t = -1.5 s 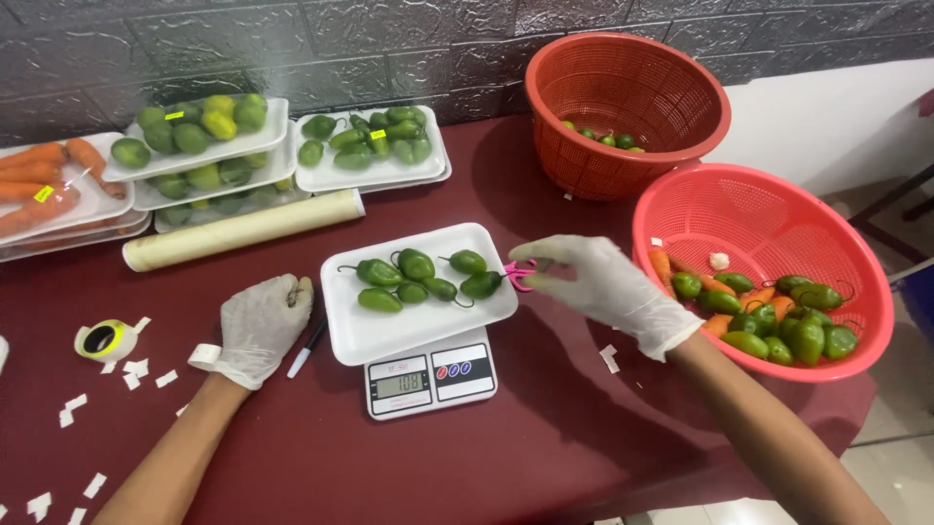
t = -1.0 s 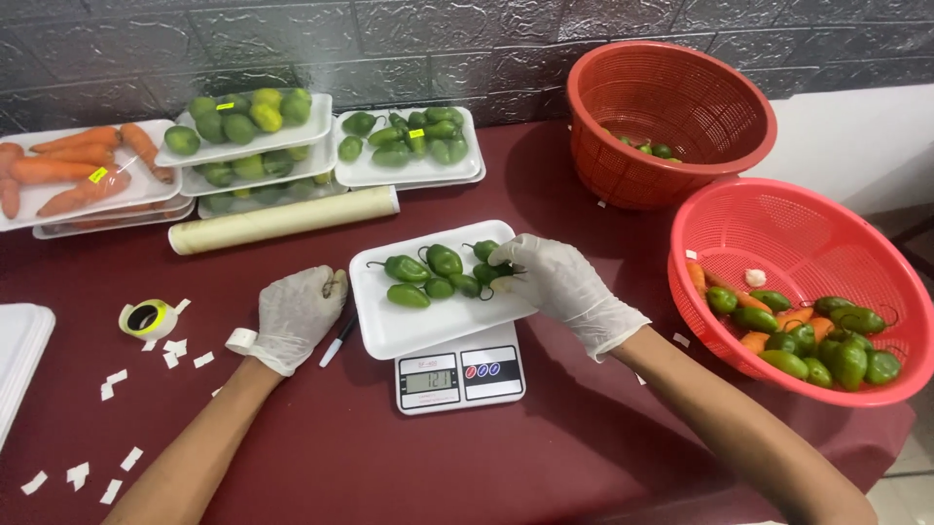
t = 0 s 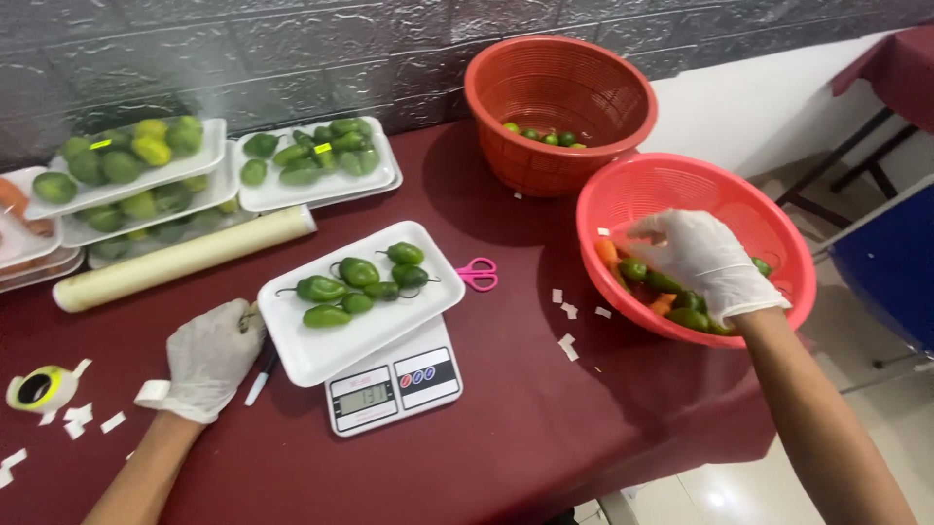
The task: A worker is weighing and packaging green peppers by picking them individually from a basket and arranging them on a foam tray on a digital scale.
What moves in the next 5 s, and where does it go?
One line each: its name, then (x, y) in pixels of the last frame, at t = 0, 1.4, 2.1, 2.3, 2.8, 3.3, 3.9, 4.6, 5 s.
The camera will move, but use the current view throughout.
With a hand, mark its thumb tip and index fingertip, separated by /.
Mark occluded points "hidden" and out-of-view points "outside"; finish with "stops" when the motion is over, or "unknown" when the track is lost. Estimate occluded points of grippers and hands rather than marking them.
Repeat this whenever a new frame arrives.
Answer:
round green pepper: hidden (340, 333) (325, 349) stops
green pepper: hidden hidden hidden hidden hidden (641, 206) (373, 310) stops
right hand: (616, 245)/(624, 240) (347, 350)/(336, 318) (371, 309)/(355, 281) (474, 229)/(465, 214) (676, 262)/(672, 256) (629, 215)/(638, 210) (372, 319)/(373, 300) (391, 286)/(383, 270) (504, 210)/(495, 196)

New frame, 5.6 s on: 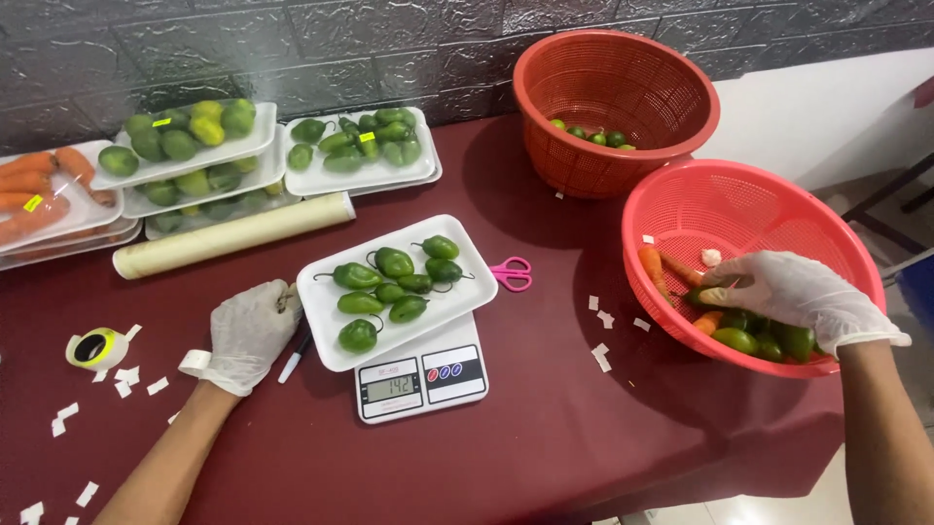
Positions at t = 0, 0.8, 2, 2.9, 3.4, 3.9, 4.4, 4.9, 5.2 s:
green pepper: hidden (704, 281) (451, 290) stops
green pepper: hidden hidden hidden hidden hidden hidden (724, 272) (671, 224) (529, 237)
right hand: (705, 297)/(700, 287) (696, 291)/(693, 285) (461, 307)/(458, 292) (493, 284)/(477, 280) (710, 300)/(736, 313) (727, 319)/(732, 327) (716, 274)/(705, 269) (658, 216)/(663, 202) (521, 227)/(514, 210)

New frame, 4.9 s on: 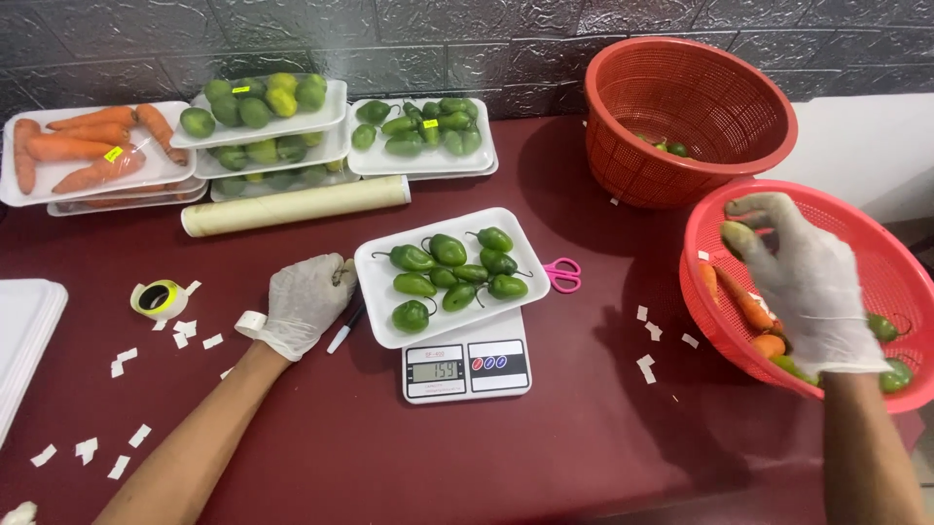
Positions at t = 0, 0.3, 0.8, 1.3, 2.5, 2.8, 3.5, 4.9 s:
green pepper: (738, 241) (590, 238) (478, 247) stops
right hand: (729, 231)/(735, 217) (586, 227)/(580, 209) (464, 231)/(471, 219) (462, 233)/(473, 226) (543, 199)/(548, 196) (690, 213)/(687, 209) (840, 331)/(814, 324) (597, 187)/(576, 174)

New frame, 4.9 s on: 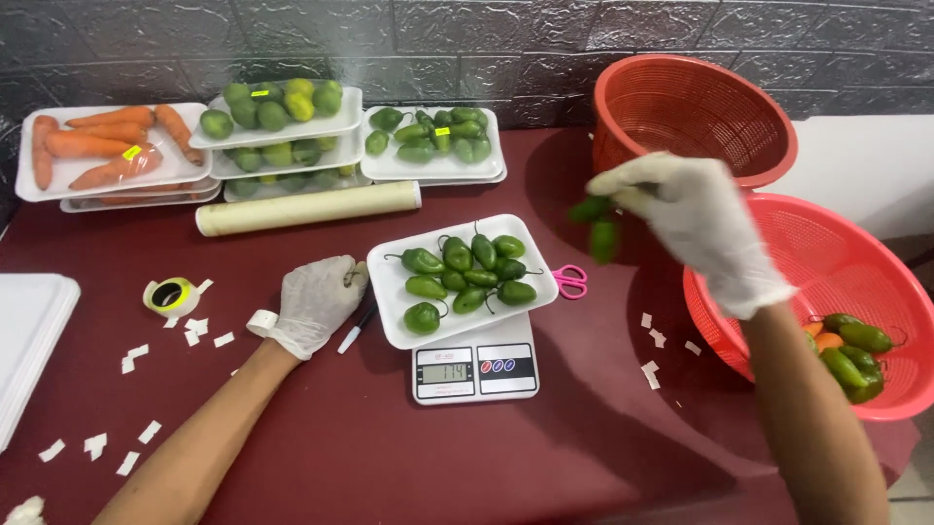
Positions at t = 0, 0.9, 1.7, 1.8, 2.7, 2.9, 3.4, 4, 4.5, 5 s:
green pepper: (590, 209) (770, 264) (737, 265) (760, 241) (395, 291) stops
light green pepper: (604, 239) (755, 287) (723, 306) stops
right hand: (612, 197)/(592, 184) (784, 243)/(760, 237) (736, 276)/(714, 248) (759, 248)/(753, 212) (382, 282)/(374, 272) (392, 282)/(386, 272) (397, 258)/(393, 250) (421, 227)/(418, 217) (468, 235)/(459, 223) (751, 310)/(746, 299)

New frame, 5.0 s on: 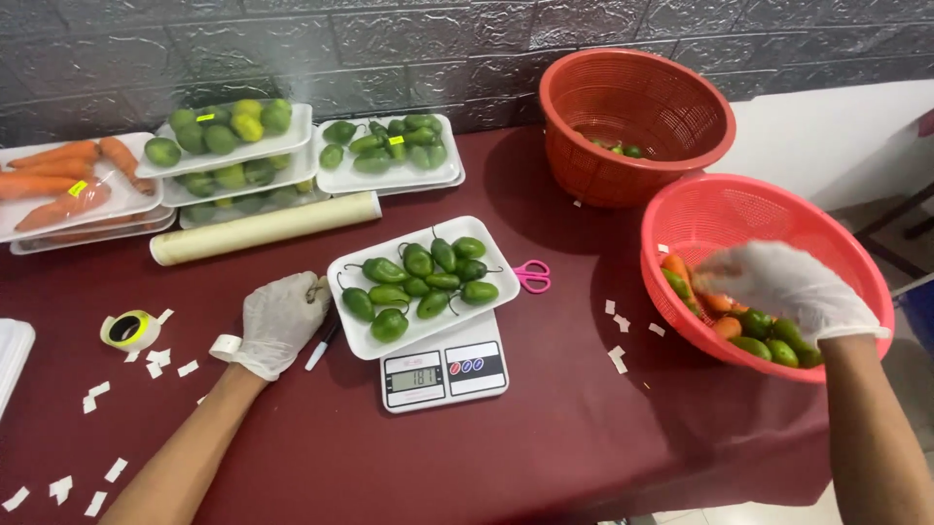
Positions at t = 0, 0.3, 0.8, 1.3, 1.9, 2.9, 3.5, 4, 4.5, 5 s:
light green pepper: (676, 283) (676, 283) (674, 269) (647, 237) (461, 211) (452, 227) stops
right hand: (700, 286)/(697, 276) (701, 310)/(745, 333) (680, 294)/(668, 277) (640, 247)/(625, 236) (481, 208)/(472, 193) (477, 224)/(477, 215) (473, 235)/(477, 224) (462, 217)/(468, 231) (465, 225)/(467, 227) (471, 230)/(474, 220)

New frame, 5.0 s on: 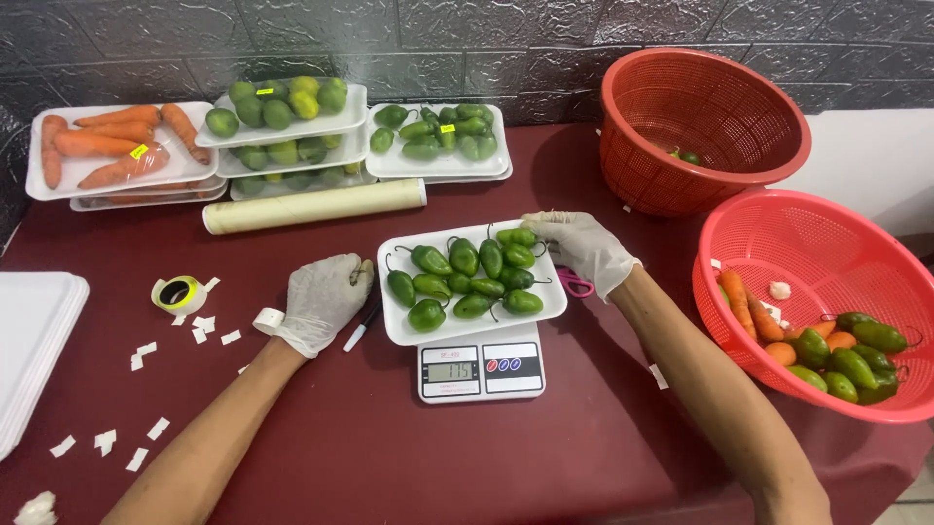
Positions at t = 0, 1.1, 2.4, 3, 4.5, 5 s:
white foam tray: (471, 281) (471, 281) (442, 276) (396, 265) (395, 270) (410, 284)
white digital scale: (480, 353) (480, 353) (471, 350) (473, 329) (558, 255) (558, 187)
dark green pepper: (517, 277) (517, 277) (500, 274) (448, 256) (441, 261) (457, 278)
round green pepper: (426, 315) (426, 315) (396, 312) (349, 305) (344, 314) (356, 325)
green pepper: (473, 305) (473, 305) (448, 302) (400, 291) (393, 297) (406, 312)
green pepper: (522, 302) (522, 302) (505, 298) (455, 280) (448, 288) (461, 306)
green pepper: (490, 258) (490, 258) (473, 254) (418, 240) (409, 245) (427, 258)
green pepper: (401, 287) (401, 287) (375, 286) (324, 281) (318, 291) (330, 296)
light green pepper: (515, 236) (515, 236) (507, 234) (452, 215) (444, 217) (462, 231)
left hand: (366, 270)/(347, 286) (368, 267)/(349, 283) (355, 259)/(367, 274) (306, 258)/(327, 263) (303, 259)/(323, 266) (318, 266)/(340, 272)
right hand: (518, 228)/(519, 218) (616, 199)/(599, 206) (505, 422)/(498, 365) (555, 304)/(545, 281) (569, 317)/(559, 281) (569, 231)/(558, 210)

